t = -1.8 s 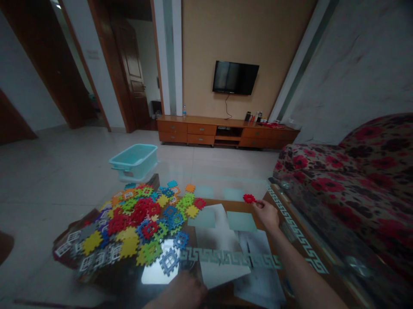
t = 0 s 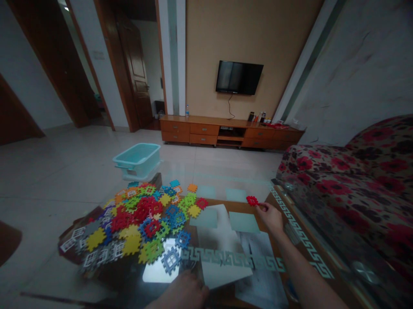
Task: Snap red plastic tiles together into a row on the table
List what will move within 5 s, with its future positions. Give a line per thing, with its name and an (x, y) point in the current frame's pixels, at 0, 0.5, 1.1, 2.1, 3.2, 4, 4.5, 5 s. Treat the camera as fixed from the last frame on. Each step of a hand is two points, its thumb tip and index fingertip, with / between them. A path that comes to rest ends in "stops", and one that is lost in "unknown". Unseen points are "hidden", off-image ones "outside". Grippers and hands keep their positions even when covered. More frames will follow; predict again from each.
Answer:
red plastic tile: (252, 201) (252, 200) (251, 200) (224, 192) stops
left hand: outside/(202, 299) outside/(201, 298) outside/(201, 297) (202, 301)/(202, 294) (203, 300)/(201, 294) outside/(202, 295) (186, 290)/(189, 284) (162, 230)/(164, 218)
right hand: (257, 206)/(259, 206) (257, 206)/(259, 205) (255, 206)/(257, 206) (228, 196)/(229, 196) (228, 196)/(229, 195) (230, 199)/(232, 196) (219, 210)/(217, 202) (211, 230)/(207, 213)

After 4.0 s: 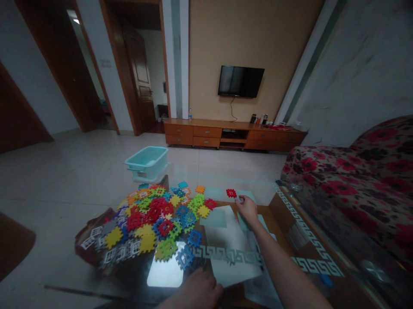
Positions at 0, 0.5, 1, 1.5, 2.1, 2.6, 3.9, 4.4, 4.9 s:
red plastic tile: (210, 203) (210, 203) (210, 203) (210, 203) (219, 214) (221, 222) (216, 235) (213, 236) (210, 239)
red plastic tile: (165, 227) (165, 227) hidden hidden hidden hidden (197, 238) (202, 242) (203, 245)
left hand: (218, 307)/(214, 293) (202, 285)/(204, 280) (175, 230)/(176, 218) (174, 230)/(176, 222) (171, 227)/(175, 218) (175, 219)/(181, 213) (200, 240)/(197, 232) (203, 247)/(205, 241) (202, 255)/(204, 240)
right hand: (237, 200)/(239, 197) (227, 210)/(226, 203) (221, 230)/(216, 213) (220, 233)/(211, 215) (221, 228)/(215, 213) (218, 225)/(219, 222) (212, 237)/(211, 226) (212, 237)/(215, 228) (208, 242)/(209, 231)

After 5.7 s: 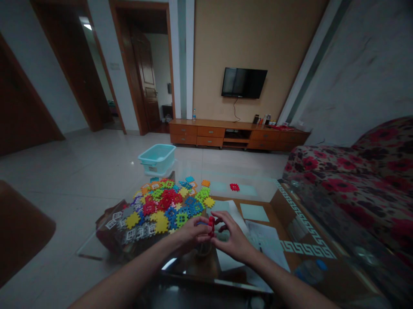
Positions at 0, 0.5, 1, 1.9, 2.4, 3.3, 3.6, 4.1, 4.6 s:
left hand: (212, 229)/(208, 222) (213, 230)/(209, 225) (213, 231)/(209, 224) (214, 232)/(209, 225) (211, 225)/(210, 222) (210, 226)/(212, 225) (210, 227)/(211, 223) (213, 232)/(212, 228) (216, 226)/(216, 225)
right hand: (214, 238)/(210, 215) (215, 236)/(210, 217) (214, 236)/(209, 215) (215, 238)/(210, 216) (216, 234)/(213, 217) (217, 234)/(213, 217) (217, 234)/(212, 217) (218, 234)/(214, 218) (220, 229)/(216, 216)

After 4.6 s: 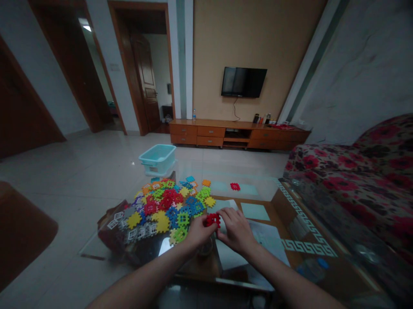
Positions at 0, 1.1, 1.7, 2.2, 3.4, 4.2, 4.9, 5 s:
left hand: (217, 226)/(217, 225) (218, 221)/(214, 223) (217, 215)/(216, 215) stops
right hand: (221, 229)/(217, 216) (219, 228)/(217, 213) (220, 223)/(221, 221) (219, 223)/(220, 220) (220, 222)/(221, 220) (221, 221)/(221, 219) stops

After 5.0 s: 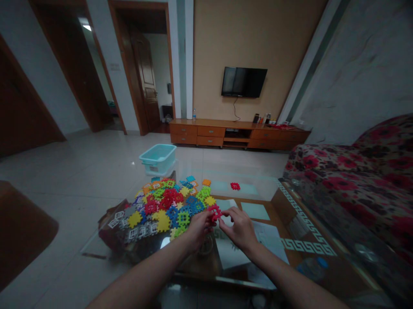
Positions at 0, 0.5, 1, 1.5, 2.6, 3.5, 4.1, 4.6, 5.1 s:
red plastic tile: (215, 212) (214, 213) (214, 213) (214, 212) (248, 187) (245, 187) stops
red plastic tile: (215, 214) (214, 215) (214, 215) (215, 214) (248, 188) (245, 188) stops
left hand: (214, 213)/(214, 215) (216, 214)/(214, 216) (216, 212)/(213, 216) (216, 213)/(214, 216) (232, 276)/(229, 272) (230, 273)/(228, 271) stops
right hand: (222, 218)/(222, 216) (222, 219)/(222, 217) (222, 220)/(222, 216) (222, 218)/(222, 216) (251, 191)/(253, 191) stops

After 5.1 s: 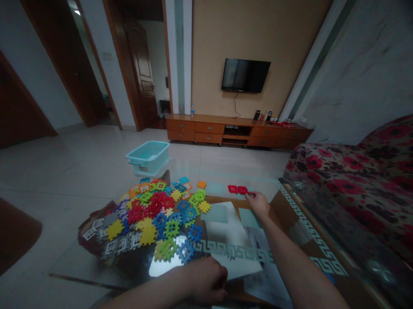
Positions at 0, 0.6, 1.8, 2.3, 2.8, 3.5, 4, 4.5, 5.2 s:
right hand: (246, 194)/(248, 194) (245, 195)/(248, 195) (245, 194)/(248, 195) (246, 194)/(248, 194) (245, 194)/(248, 194) (246, 194)/(248, 195) (246, 194)/(248, 195) (246, 194)/(248, 195) (241, 198)/(238, 195)

